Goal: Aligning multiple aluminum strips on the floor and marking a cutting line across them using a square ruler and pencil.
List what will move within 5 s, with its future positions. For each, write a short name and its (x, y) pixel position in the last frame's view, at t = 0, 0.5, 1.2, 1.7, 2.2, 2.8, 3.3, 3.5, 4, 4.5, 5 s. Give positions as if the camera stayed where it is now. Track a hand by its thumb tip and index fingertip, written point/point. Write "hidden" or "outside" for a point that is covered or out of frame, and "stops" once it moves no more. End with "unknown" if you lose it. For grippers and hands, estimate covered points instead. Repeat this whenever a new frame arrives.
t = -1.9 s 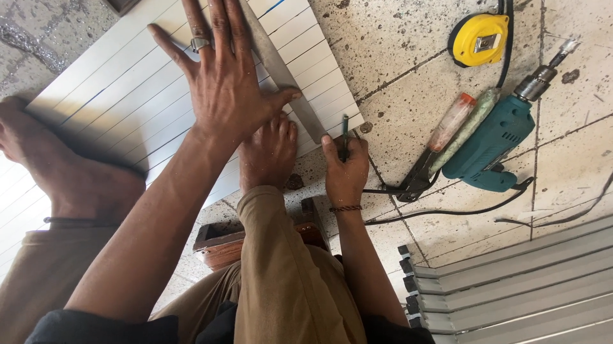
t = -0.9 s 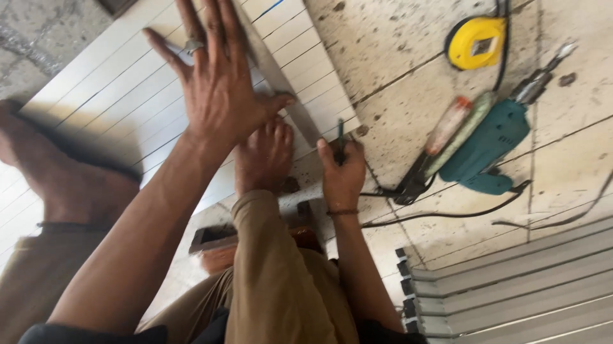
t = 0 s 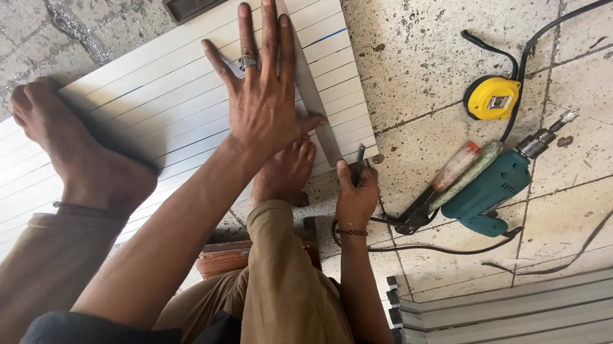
green pencil: (358, 164) (357, 163) (360, 161) (360, 162) (407, 186) (367, 52) (367, 177) (365, 169) (362, 167) stops
left hand: (332, 118)/(285, 17) (327, 124)/(281, 12) (336, 123)/(294, 26) (331, 130)/(294, 27) (326, 133)/(287, 24) (318, 135)/(286, 25) (325, 132)/(288, 30) (327, 131)/(292, 32) (324, 131)/(292, 26) (326, 106)/outside (326, 110)/outside
right hand: (342, 161)/(345, 169) (342, 161)/(344, 174) (344, 160)/(345, 172) (343, 160)/(343, 167) (424, 181)/(400, 162) (358, 55)/(353, 31) (360, 168)/(358, 174) (341, 160)/(347, 172) (332, 160)/(361, 155) (334, 160)/(369, 160) (335, 160)/(369, 160)

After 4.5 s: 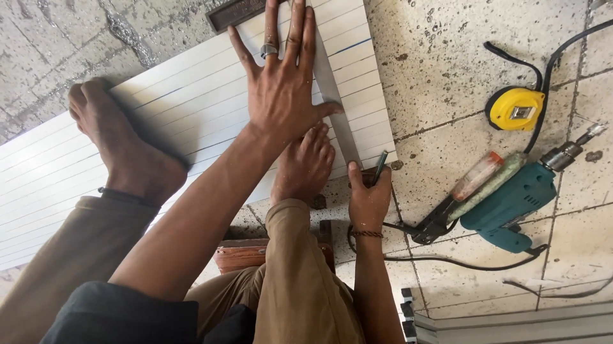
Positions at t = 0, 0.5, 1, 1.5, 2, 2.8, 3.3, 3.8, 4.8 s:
left hand: (346, 109)/(311, 12) (346, 114)/(313, 12) (347, 113)/(311, 16) (348, 112)/(310, 19) (348, 111)/(310, 20) (349, 111)/(316, 36) (349, 111)/(317, 38) (355, 129)/(318, 40) (354, 128)/(318, 41)
right hand: (352, 162)/(386, 165) (353, 163)/(386, 165) (352, 163)/(386, 165) (355, 158)/(379, 162) (354, 158)/(379, 161) (357, 160)/(374, 164) (357, 165)/(365, 176) stops

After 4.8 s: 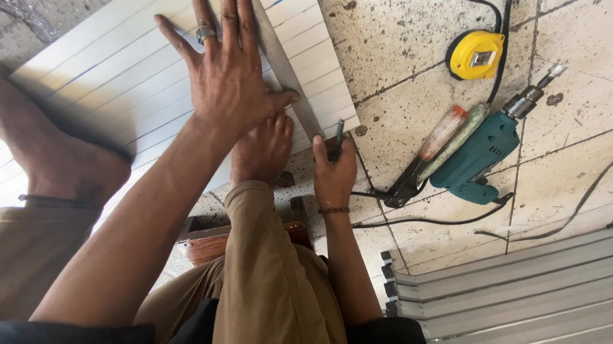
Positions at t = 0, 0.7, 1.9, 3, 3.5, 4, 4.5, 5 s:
steel try square with dark handle: (284, 75) (272, 68) (273, 68) (282, 76) (281, 76) (276, 78) (270, 75) (270, 74)
green pencil: (338, 140) (296, 6) outside (352, 140) (364, 157) (341, 86) outside hidden
left hand: (304, 96)/outside (297, 101)/outside (292, 98)/outside (299, 97)/(247, 7) (299, 96)/(245, 4) (299, 99)/outside (293, 100)/outside (281, 86)/outside
right hand: (319, 140)/(324, 147) (299, 13)/outside (290, 2)/outside (355, 147)/(349, 134) (363, 161)/(355, 150) (327, 77)/(326, 89) outside outside

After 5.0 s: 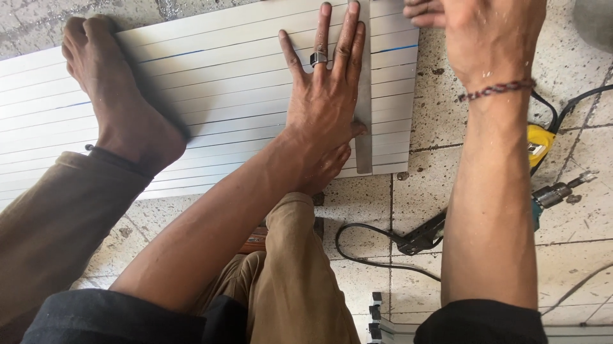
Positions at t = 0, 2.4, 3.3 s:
steel try square with dark handle: (363, 105) outside outside
bunch of aluminum strips: (187, 97) (187, 97) (130, 55)
left hand: (363, 117)/(364, 22) (1, 247)/(17, 241) (10, 245)/(17, 239)

